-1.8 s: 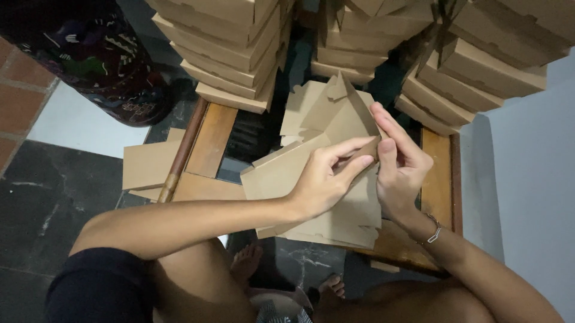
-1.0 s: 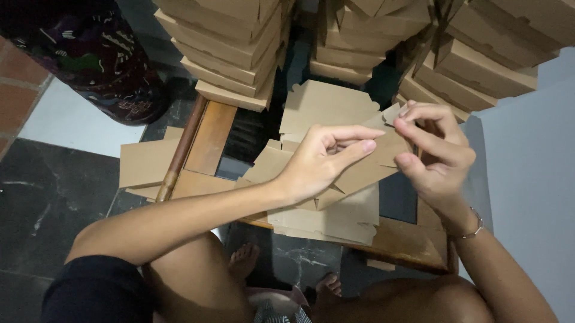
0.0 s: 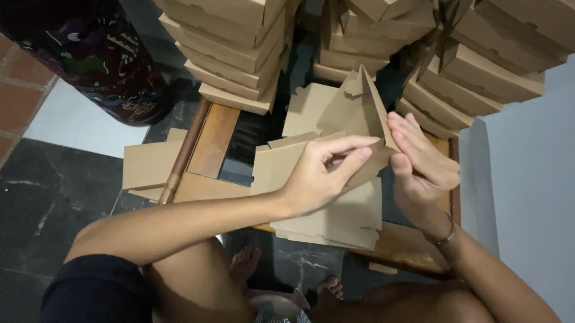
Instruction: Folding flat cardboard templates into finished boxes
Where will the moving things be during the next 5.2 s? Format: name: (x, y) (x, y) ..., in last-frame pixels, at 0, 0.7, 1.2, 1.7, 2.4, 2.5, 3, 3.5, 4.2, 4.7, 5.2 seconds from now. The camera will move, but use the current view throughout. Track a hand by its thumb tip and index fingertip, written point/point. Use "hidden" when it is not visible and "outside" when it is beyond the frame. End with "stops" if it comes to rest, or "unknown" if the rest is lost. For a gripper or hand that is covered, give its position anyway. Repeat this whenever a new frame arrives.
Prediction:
brown cardboard box template, partly folded: (323, 142) (321, 156) (321, 149) (322, 149) (322, 150) (322, 151) (318, 148) (318, 149) (315, 145) (324, 149) (328, 133)
left hand: (366, 153)/(380, 143) (364, 171)/(370, 168) (360, 180)/(365, 177) (356, 178)/(366, 171) (357, 173)/(346, 191) (359, 174)/(346, 191) (358, 175)/(350, 183) (352, 178)/(357, 180) (350, 174)/(355, 178) (369, 195)/(363, 195) (367, 191)/(374, 170)
right hand: (389, 150)/(392, 131) (358, 157)/(359, 151) (360, 170)/(364, 168) (358, 167)/(359, 165) (364, 164)/(366, 162) (362, 165)/(365, 163) (361, 167)/(363, 166) (355, 171)/(355, 172) (351, 171)/(353, 168) (373, 156)/(384, 122) (416, 156)/(442, 120)

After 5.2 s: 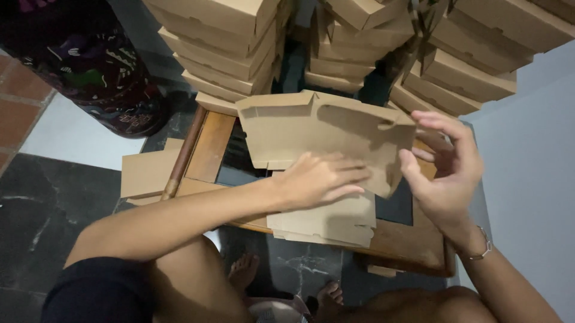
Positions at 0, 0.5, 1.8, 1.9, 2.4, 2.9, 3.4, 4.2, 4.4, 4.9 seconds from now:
brown cardboard box template, partly folded: (322, 136) (314, 143) (309, 133) (310, 133) (308, 120) (308, 121) (312, 114) (311, 115) (309, 117) (316, 118)
left hand: (361, 191)/(367, 172) (360, 165)/(358, 155) (347, 154)/(351, 152) (349, 155)/(351, 152) (350, 154)/(348, 147) (346, 156)/(344, 146) (350, 149)/(352, 143) (344, 153)/(349, 145) (344, 155)/(348, 143) (347, 146)/(345, 137)
right hand: (404, 156)/(426, 121) (387, 172)/(388, 159) (405, 160)/(381, 147) (400, 164)/(380, 150) (366, 167)/(372, 162) (371, 157)/(379, 157) (371, 154)/(380, 161) (366, 156)/(382, 164) (365, 156)/(380, 161) (389, 153)/(386, 114)

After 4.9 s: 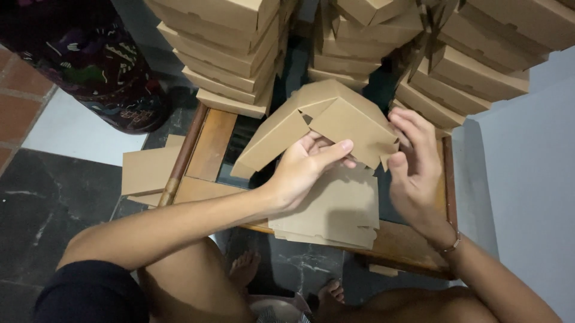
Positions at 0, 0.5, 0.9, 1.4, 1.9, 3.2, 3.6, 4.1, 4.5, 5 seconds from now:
brown cardboard box template, partly folded: (319, 115) (320, 121) (320, 122) (321, 121) (324, 125) (329, 122) (330, 121) (329, 121) (329, 116) (325, 117)
left hand: (350, 144)/(348, 134) (346, 144)/(355, 147) (352, 148)/(363, 147) (354, 145)/(365, 145) (360, 151)/(372, 164) (362, 151)/(363, 169) (357, 151)/(361, 166) (357, 154)/(364, 166) (366, 153)/(369, 168) (357, 143)/(362, 156)
right hand: (394, 152)/(392, 111) (393, 159)/(390, 118) (392, 159)/(393, 123) (392, 164)/(398, 119) (391, 177)/(408, 133) (369, 177)/(385, 115) (367, 176)/(385, 117) (361, 172)/(381, 117) (373, 188)/(385, 110) (355, 175)/(376, 111)

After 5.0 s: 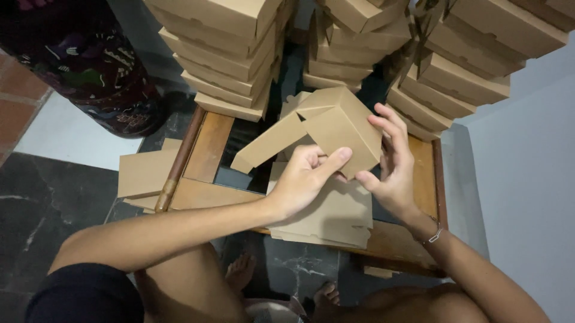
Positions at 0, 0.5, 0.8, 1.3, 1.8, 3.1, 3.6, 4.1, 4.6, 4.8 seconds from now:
brown cardboard box template, partly folded: (321, 121) (315, 117) (323, 128) (308, 163) (301, 201) (300, 185) (307, 174) (307, 167) (308, 164) (307, 161)
left hand: (352, 146)/(357, 158) (343, 175)/(340, 173) (351, 174)/(353, 162) (355, 182)/(363, 167) (333, 145)/(328, 148) (229, 313)/(246, 277) outside/(242, 291) (248, 313)/(251, 298) (240, 320)/(249, 303) (256, 300)/(252, 295)
right hand: (351, 177)/(370, 116) (361, 167)/(370, 107) (366, 153)/(374, 104) (374, 148)/(387, 130) (348, 152)/(348, 142) (361, 127)/(361, 121) (379, 120)/(375, 115) (381, 120)/(377, 117) (382, 118)/(377, 116) (382, 115)/(377, 114)

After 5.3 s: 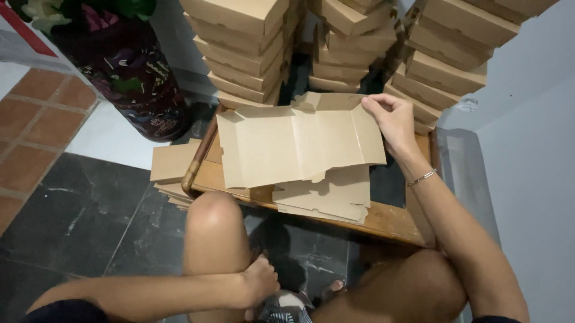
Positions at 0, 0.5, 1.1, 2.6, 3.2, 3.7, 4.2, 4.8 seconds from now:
brown cardboard box template, partly folded: (305, 143) (304, 134) (308, 104) (329, 107) (320, 112) (304, 134) stops
left hand: (261, 295)/(263, 287) (311, 270)/(283, 269) (358, 102)/(362, 113) (328, 156)/(325, 161) (325, 153)/(338, 147) (323, 147)/(329, 143) (322, 140)/(331, 144) (323, 147)/(328, 148)
right hand: (365, 102)/(362, 102) (367, 94)/(365, 94) (384, 138)/(389, 136) (351, 135)/(361, 128) (345, 129)/(345, 131) (327, 137)/(324, 130) (328, 140)/(330, 141) (334, 143)/(341, 144)

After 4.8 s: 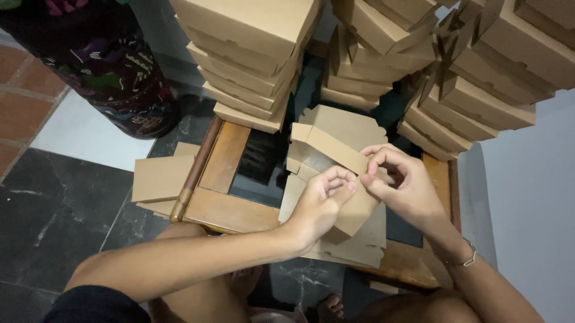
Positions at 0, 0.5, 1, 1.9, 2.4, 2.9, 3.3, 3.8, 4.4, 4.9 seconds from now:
brown cardboard box template, partly folded: (331, 169) (331, 164) (331, 165) (327, 164) (327, 163) (325, 160) (326, 161) (323, 162) (323, 162) (318, 159)
left hand: (352, 184)/(357, 185) (349, 183)/(354, 182) (349, 188)/(356, 186) (349, 184)/(353, 184) (347, 179)/(350, 178) (342, 176)/(336, 171) (340, 171)/(347, 168) (339, 172)/(345, 169) (343, 172)/(349, 174) (340, 167)/(346, 170)
right hand: (364, 178)/(373, 180) (364, 172)/(369, 170) (373, 175)/(388, 174) (368, 179)/(370, 176) (365, 183)/(365, 173) (360, 184)/(360, 165) (358, 185)/(356, 172) (364, 181)/(359, 167) (360, 190)/(356, 179) (350, 197)/(348, 171)

